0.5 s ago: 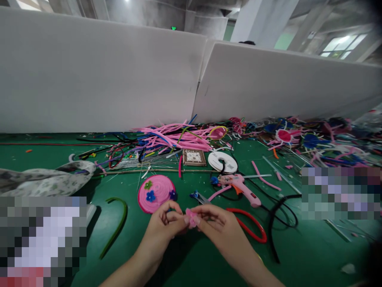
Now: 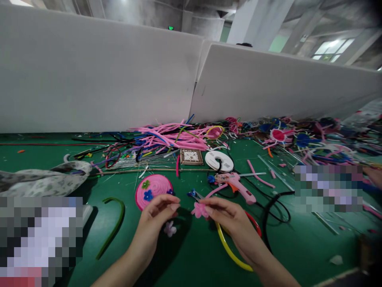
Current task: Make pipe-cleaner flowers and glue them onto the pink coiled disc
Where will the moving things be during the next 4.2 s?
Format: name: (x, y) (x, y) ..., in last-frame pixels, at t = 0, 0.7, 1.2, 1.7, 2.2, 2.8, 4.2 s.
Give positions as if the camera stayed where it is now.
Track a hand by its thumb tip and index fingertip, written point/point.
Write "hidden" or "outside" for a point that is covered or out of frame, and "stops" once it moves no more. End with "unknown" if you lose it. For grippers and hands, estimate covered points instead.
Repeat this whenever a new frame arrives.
small pink pipe-cleaner flower: (200, 210) (189, 214) (184, 202) (189, 202) (193, 198) (194, 199) (190, 198)
pink hot glue gun: (234, 183) (233, 182) (237, 179) (229, 181) (225, 185) (223, 185) (233, 180)
left hand: (180, 204)/(178, 201) (191, 215)/(187, 215) (182, 202)/(185, 198) (193, 203)/(186, 195) (199, 204)/(191, 194) (198, 205)/(191, 196) (195, 201)/(188, 196)
right hand: (203, 207)/(199, 203) (228, 181)/(228, 175) (233, 181)/(239, 172) (226, 187)/(232, 172) (224, 193)/(229, 177) (224, 194)/(230, 181) (227, 185)/(237, 176)

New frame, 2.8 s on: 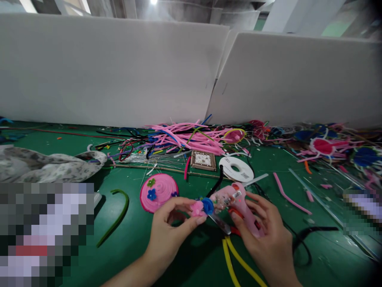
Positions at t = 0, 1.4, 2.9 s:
pink hot glue gun: (236, 199) (250, 194) (240, 197)
right hand: (236, 210)/(246, 196) (241, 199)/(256, 191) (208, 216)/(228, 223)

